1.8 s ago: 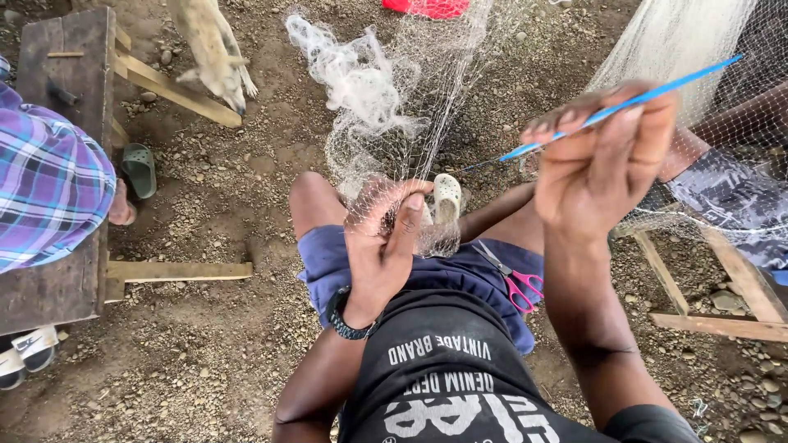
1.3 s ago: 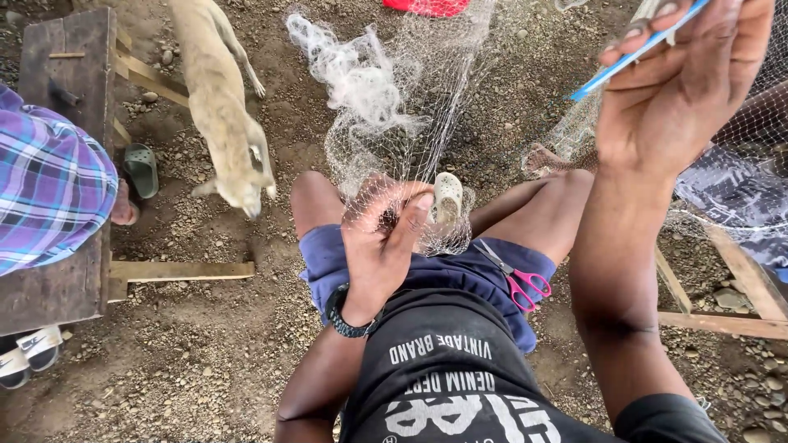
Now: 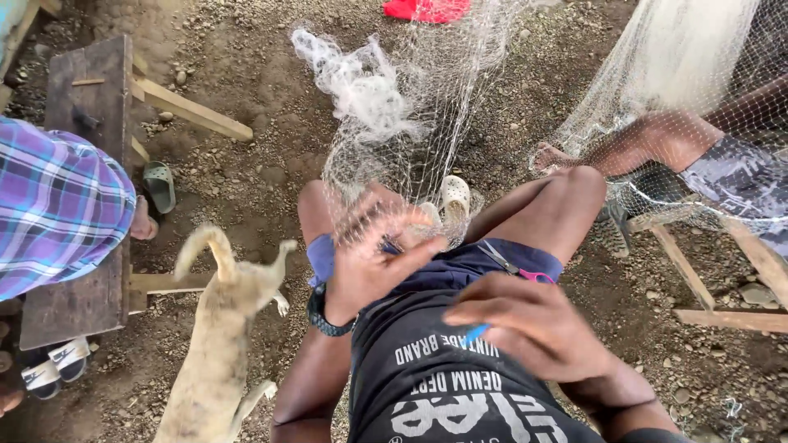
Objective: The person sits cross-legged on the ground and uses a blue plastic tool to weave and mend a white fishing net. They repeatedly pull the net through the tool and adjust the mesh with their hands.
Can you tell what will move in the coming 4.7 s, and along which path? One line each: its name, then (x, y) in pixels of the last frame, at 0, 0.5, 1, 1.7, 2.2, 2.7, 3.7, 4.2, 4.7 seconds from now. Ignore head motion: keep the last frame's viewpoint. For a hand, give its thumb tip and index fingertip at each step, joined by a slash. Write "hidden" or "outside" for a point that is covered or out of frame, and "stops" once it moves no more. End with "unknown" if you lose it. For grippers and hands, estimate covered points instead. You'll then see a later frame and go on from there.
blue plastic netting needle: (480, 332) (424, 181) (422, 191) (587, 327) (494, 319) (541, 318) (438, 170) (437, 164) (434, 178)
white fishing net: (400, 166) (374, 159) (371, 164) (390, 166) (405, 171) (411, 169) (381, 160) (381, 160) (397, 151)
left hand: (435, 241)/(427, 228) (377, 204)/(383, 197) (383, 201)/(392, 198) (414, 227)/(410, 211) (432, 237)/(426, 217) (421, 245)/(411, 208) (400, 209)/(399, 196) (402, 207)/(404, 201) (417, 199)/(419, 196)
right hand: (486, 319)/(447, 312) (427, 178)/(415, 166) (428, 193)/(423, 179) (565, 315)/(557, 302) (476, 290)/(467, 275) (509, 290)/(497, 275) (449, 168)/(441, 165) (450, 161)/(446, 159) (456, 173)/(436, 164)

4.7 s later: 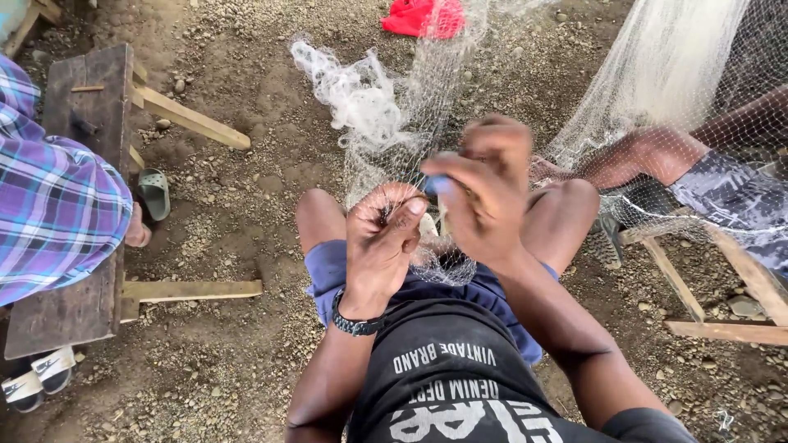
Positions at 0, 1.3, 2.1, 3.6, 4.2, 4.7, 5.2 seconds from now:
blue plastic netting needle: (438, 186) (623, 242) (419, 334) (533, 297) (479, 335) (425, 427) (477, 162)
white fishing net: (400, 160) (382, 159) (384, 153) (368, 144) (383, 154) (378, 160) (385, 158)
left hand: (420, 207)/(422, 204) (401, 204)/(396, 186) (423, 197)/(423, 207) (377, 179)/(384, 183) (392, 195)/(402, 183) (350, 213)/(406, 194) (401, 204)/(402, 184)
right hand: (459, 181)/(440, 172) (618, 246)/(609, 239) (442, 323)/(409, 316) (522, 284)/(502, 270) (472, 325)/(445, 308) (423, 432)/(376, 371) (488, 160)/(489, 146)

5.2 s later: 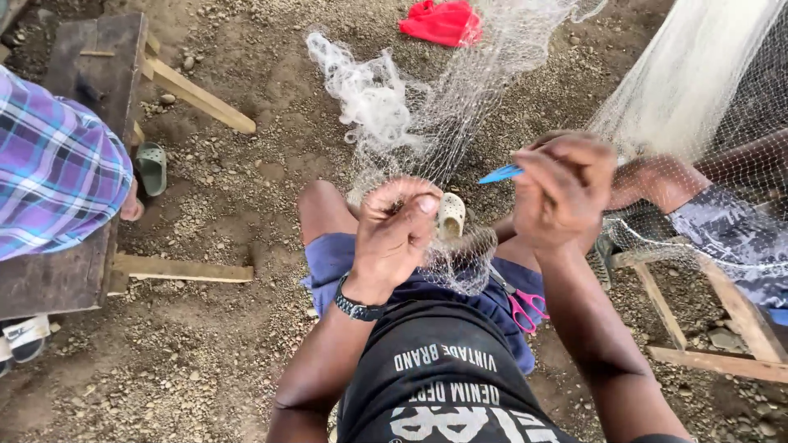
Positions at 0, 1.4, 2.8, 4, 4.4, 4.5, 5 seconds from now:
blue plastic netting needle: (507, 172) (638, 249) (481, 194) (469, 263) (667, 252) (720, 249) (571, 306)
white fishing net: (416, 158) (408, 152) (419, 158) (428, 165) (386, 153) (370, 148) (367, 136)
left hand: (426, 205)/(430, 185) (353, 201)/(411, 194) (427, 213)/(438, 173) (455, 226)/(453, 186) (400, 203)/(403, 173) (393, 197)/(391, 171) (390, 190)/(388, 181)
right hand: (519, 171)/(521, 158) (618, 254)/(626, 217) (489, 189)/(494, 177) (462, 254)/(448, 232) (763, 270)/(738, 250) (707, 238)/(684, 195) (576, 287)/(518, 281)

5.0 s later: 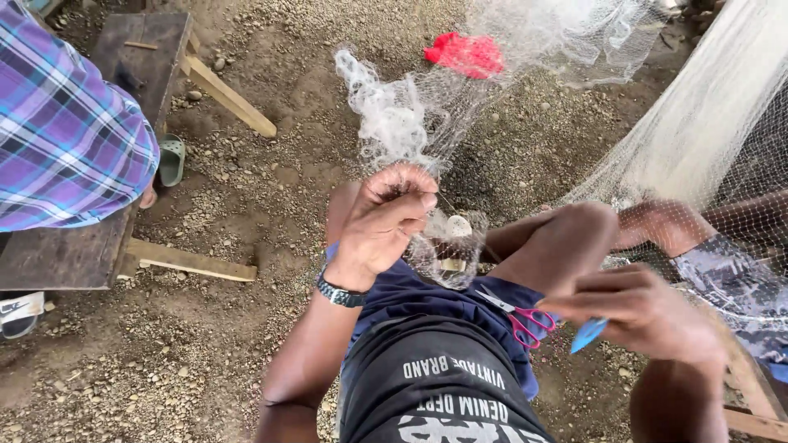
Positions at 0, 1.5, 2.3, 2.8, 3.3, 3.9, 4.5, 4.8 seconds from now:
blue plastic netting needle: (591, 331) (525, 191) (674, 240) (749, 162) (712, 218) (667, 287) (468, 297) (473, 194)
white fishing net: (419, 148) (447, 164) (450, 165) (434, 166) (431, 167) (425, 153) (431, 163) (435, 161)
left hand: (433, 200)/(432, 191) (454, 199)/(467, 197) (456, 205)/(467, 189) (446, 214)/(448, 191) (450, 214)/(446, 204) (428, 200)/(430, 196) (428, 202)/(436, 194) (434, 200)/(440, 199)
right hand: (596, 314)/(542, 301) (537, 189)/(527, 180) (676, 236)/(631, 200) (680, 172)/(667, 139) unknown

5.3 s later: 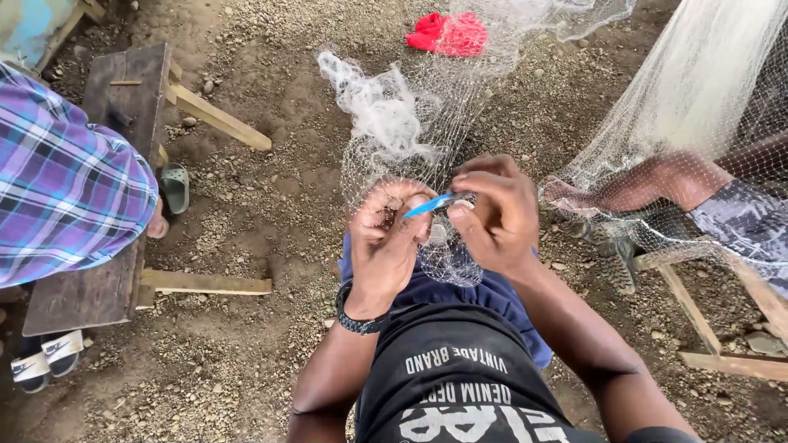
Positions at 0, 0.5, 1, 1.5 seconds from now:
blue plastic netting needle: (437, 203) (449, 205) (584, 270) (700, 423)
left hand: (424, 205)/(426, 195) (434, 209)/(437, 192) (417, 226)/(417, 202) (429, 223)/(430, 208)
right hand: (457, 201)/(457, 180) (442, 220)/(432, 221) (560, 298)/(570, 235) (657, 392)/(629, 354)

